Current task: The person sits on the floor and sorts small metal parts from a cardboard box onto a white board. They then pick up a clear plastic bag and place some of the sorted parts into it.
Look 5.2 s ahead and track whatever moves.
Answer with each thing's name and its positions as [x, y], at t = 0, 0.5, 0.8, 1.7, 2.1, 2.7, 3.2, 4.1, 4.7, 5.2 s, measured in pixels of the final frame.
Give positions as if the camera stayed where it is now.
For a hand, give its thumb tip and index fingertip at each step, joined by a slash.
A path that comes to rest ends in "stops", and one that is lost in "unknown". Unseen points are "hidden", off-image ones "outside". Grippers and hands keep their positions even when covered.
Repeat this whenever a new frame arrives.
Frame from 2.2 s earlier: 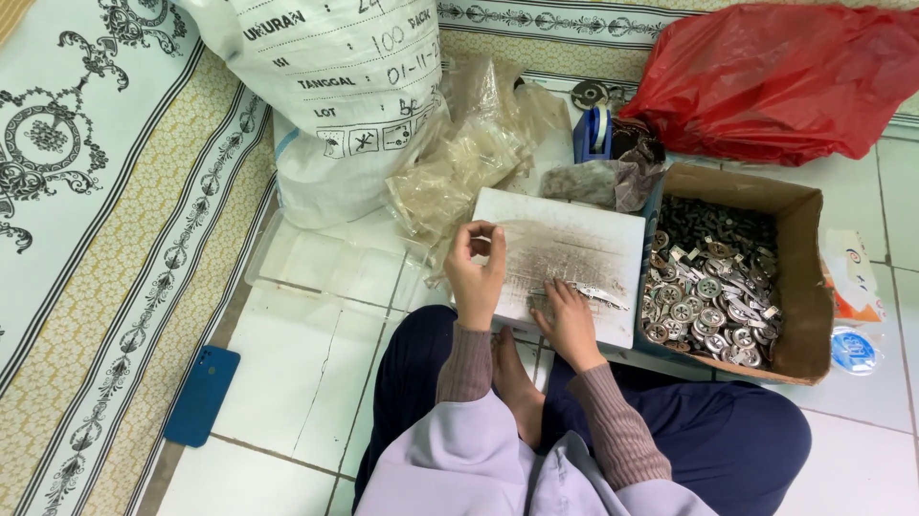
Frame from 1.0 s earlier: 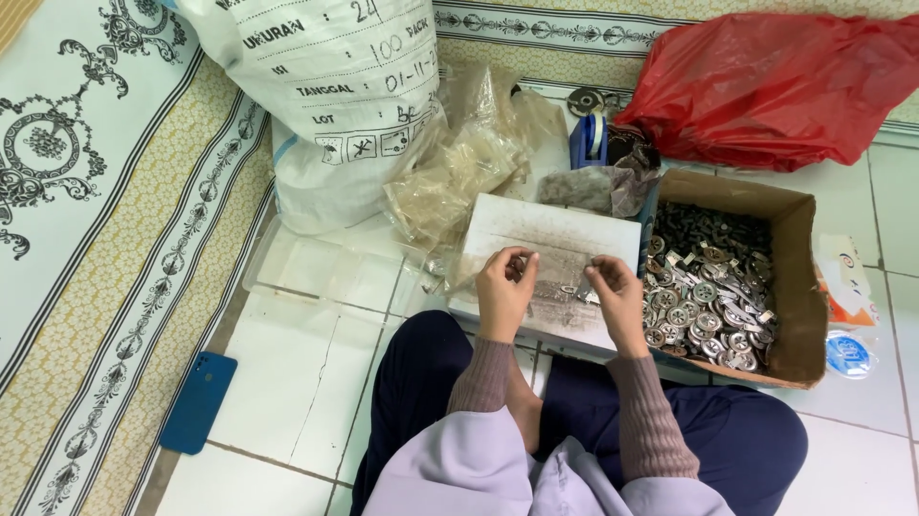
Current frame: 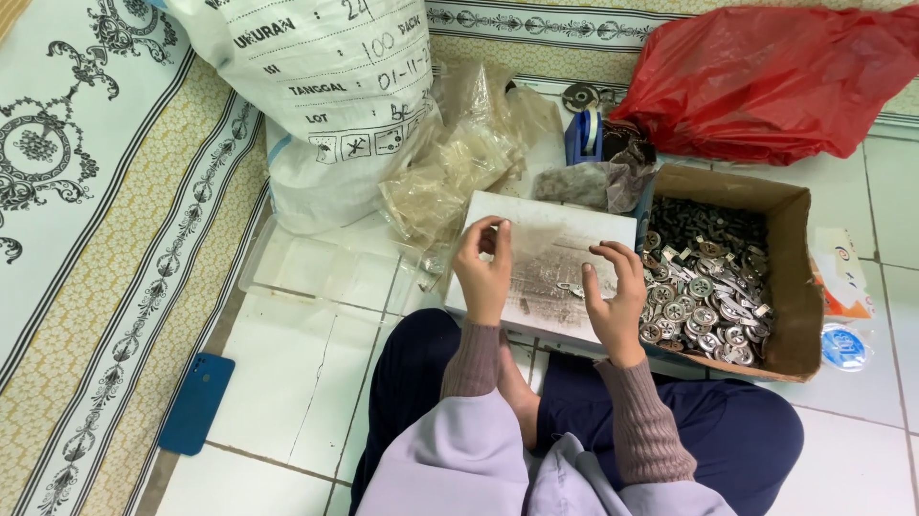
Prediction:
clear plastic bag: [517, 244] [538, 246] [512, 265] [510, 264] [510, 266] [510, 259] [536, 237] [512, 265] [515, 230] [504, 263]
small flat metal blade: hidden hidden hidden [605, 271] [582, 262] hidden hidden hidden hidden hidden
small flat metal blade: hidden hidden hidden [608, 280] [608, 277] [607, 274] [607, 270] [578, 259] hidden hidden
left hand: [504, 224]/[502, 222] [536, 227]/[532, 227] [561, 252]/[558, 251] [549, 250]/[547, 249] [564, 252]/[562, 251] [553, 243]/[550, 240] [544, 226]/[542, 226] [566, 254]/[568, 248] [489, 225]/[491, 217] [543, 243]/[545, 240]
right hand: [588, 262]/[593, 246] [547, 309]/[569, 276] [580, 301]/[583, 284] [618, 266]/[614, 256] [599, 260]/[594, 251] [594, 256]/[587, 243] [622, 257]/[628, 244] [587, 257]/[590, 251] [581, 298]/[587, 273] [581, 315]/[585, 301]

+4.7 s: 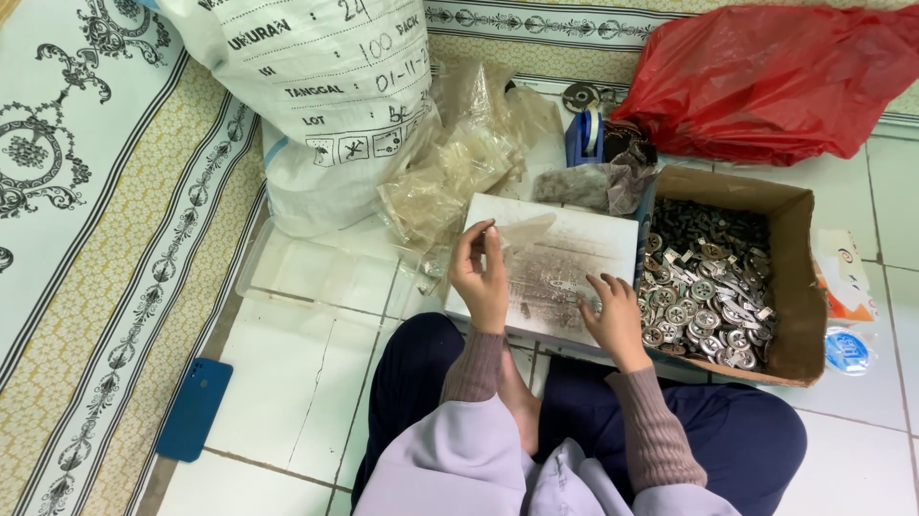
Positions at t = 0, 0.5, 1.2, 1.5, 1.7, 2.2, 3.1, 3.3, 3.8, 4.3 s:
clear plastic bag: [515, 236] [505, 270] [502, 270] [500, 271] [500, 272] [501, 272] [521, 238] [532, 229] [517, 266] [515, 271]
small flat metal blade: hidden [569, 304] [588, 263] [579, 256] [574, 255] [569, 257] hidden hidden hidden hidden
small flat metal blade: hidden hidden [586, 320] [586, 320] [586, 320] [586, 320] [586, 320] [585, 320] [585, 320] [613, 260]
left hand: [489, 232]/[491, 223] [544, 250]/[546, 246] [542, 251]/[542, 247] [540, 252]/[544, 247] [544, 253]/[546, 250] [548, 257]/[550, 251] [502, 227]/[504, 220] [514, 215]/[516, 208] [559, 256]/[561, 251] [556, 260]/[559, 254]
right hand: [582, 302]/[588, 277] [582, 318]/[585, 305] [619, 269]/[616, 260] [616, 259]/[608, 252] [608, 257]/[598, 250] [598, 260]/[584, 255] [591, 285]/[593, 268] [580, 326]/[590, 300] [583, 331]/[586, 321] [627, 255]/[628, 249]

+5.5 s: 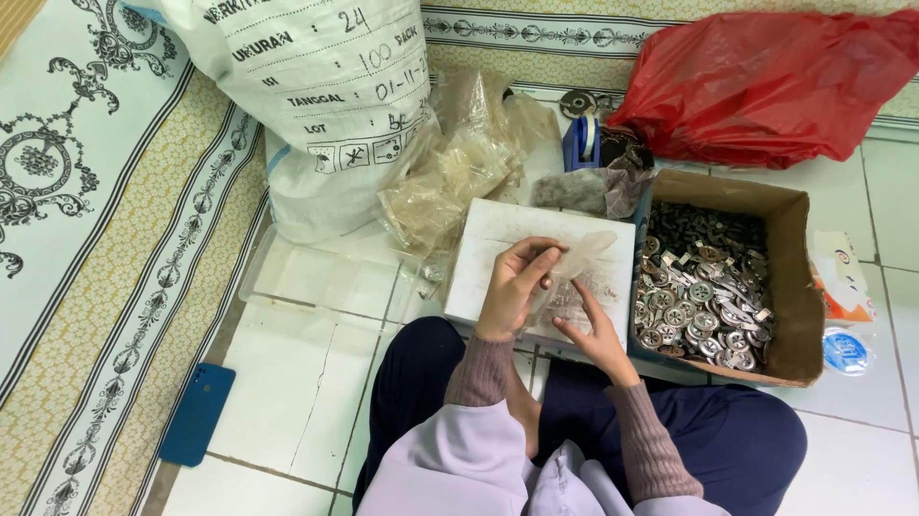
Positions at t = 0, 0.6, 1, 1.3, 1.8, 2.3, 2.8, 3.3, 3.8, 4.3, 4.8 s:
clear plastic bag: [570, 268] [654, 220] [659, 224] [634, 242] [591, 259] [594, 294] [594, 301] [605, 309] [566, 298] [573, 322] [571, 307]
left hand: [556, 250]/[564, 244] [554, 279]/[561, 239] [581, 311]/[588, 282] [584, 316]/[584, 292] [554, 286]/[567, 303] [573, 321]/[563, 296] [561, 309]/[570, 312] [567, 309]/[566, 308] [528, 308]/[527, 311] [537, 313]/[534, 325] [543, 328]/[544, 306]
right hand: [553, 317]/[572, 277] [608, 277]/[605, 270] [631, 274]/[631, 270] [614, 280]/[618, 271] [656, 285]/[617, 257] [619, 303]/[608, 310] [648, 315]/[621, 323] [646, 316]/[629, 318] [581, 343]/[576, 327] [630, 324]/[601, 317] [633, 330]/[616, 323]

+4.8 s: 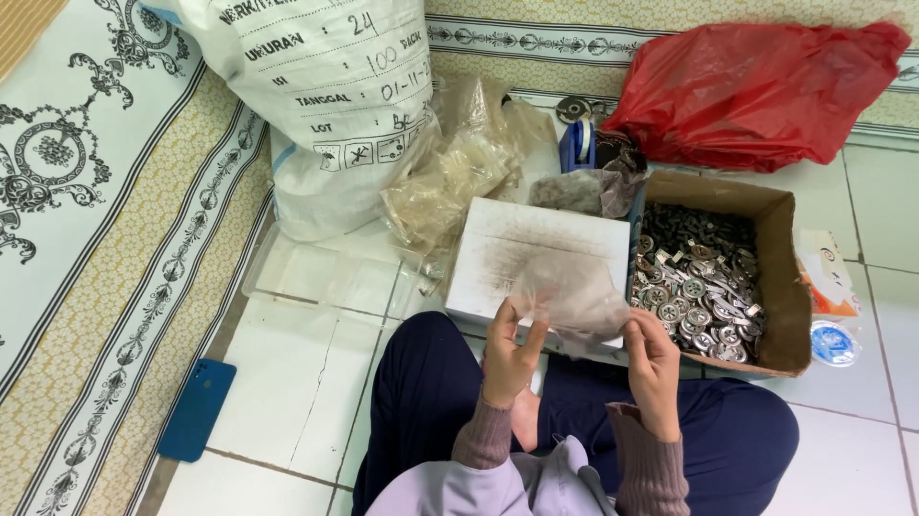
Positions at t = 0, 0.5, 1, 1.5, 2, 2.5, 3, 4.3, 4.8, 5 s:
clear plastic bag: [572, 301] [616, 314] [641, 248] [659, 270] [677, 259] [680, 262] [667, 266] [585, 323] [593, 318] [599, 321]
left hand: [545, 319]/[545, 299] [571, 312]/[570, 303] [579, 311]/[567, 270] [567, 324]/[567, 299] [576, 325]/[574, 310] [577, 326]/[580, 299] [568, 318]/[571, 308] [602, 293]/[582, 282] [607, 295]/[596, 290] [632, 314]/[625, 308]
right hand: [630, 323]/[614, 317] [616, 354]/[620, 366] [642, 286]/[612, 295] [623, 295]/[624, 287] [647, 297]/[640, 290] [641, 310]/[633, 303] [660, 303]/[638, 292] [609, 319]/[595, 317] [615, 323]/[595, 322] [599, 339]/[597, 319]

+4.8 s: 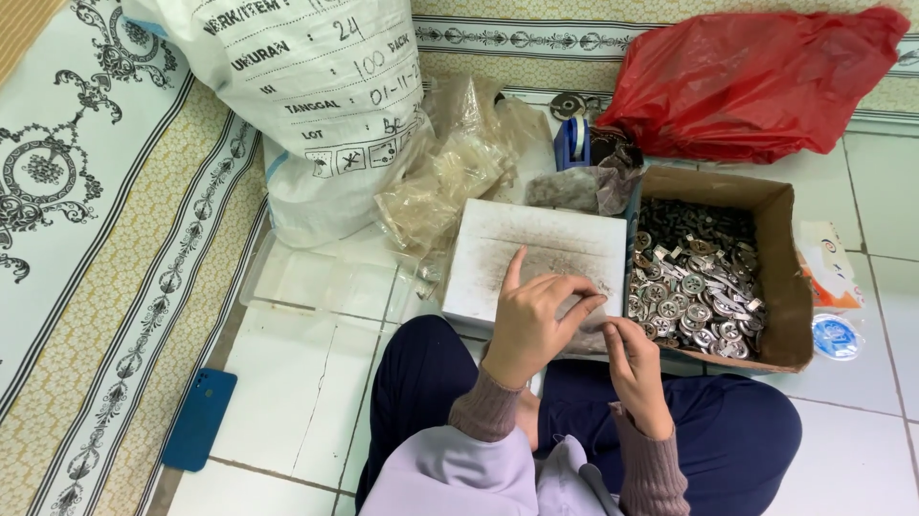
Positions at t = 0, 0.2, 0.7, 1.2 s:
left hand: [600, 299]/[590, 294] [626, 318]/[618, 312] [569, 302]/[565, 291] [566, 291]/[554, 295]
right hand: [612, 324]/[592, 324] [596, 341]/[594, 321] [634, 321]/[617, 317] [630, 323]/[611, 317]

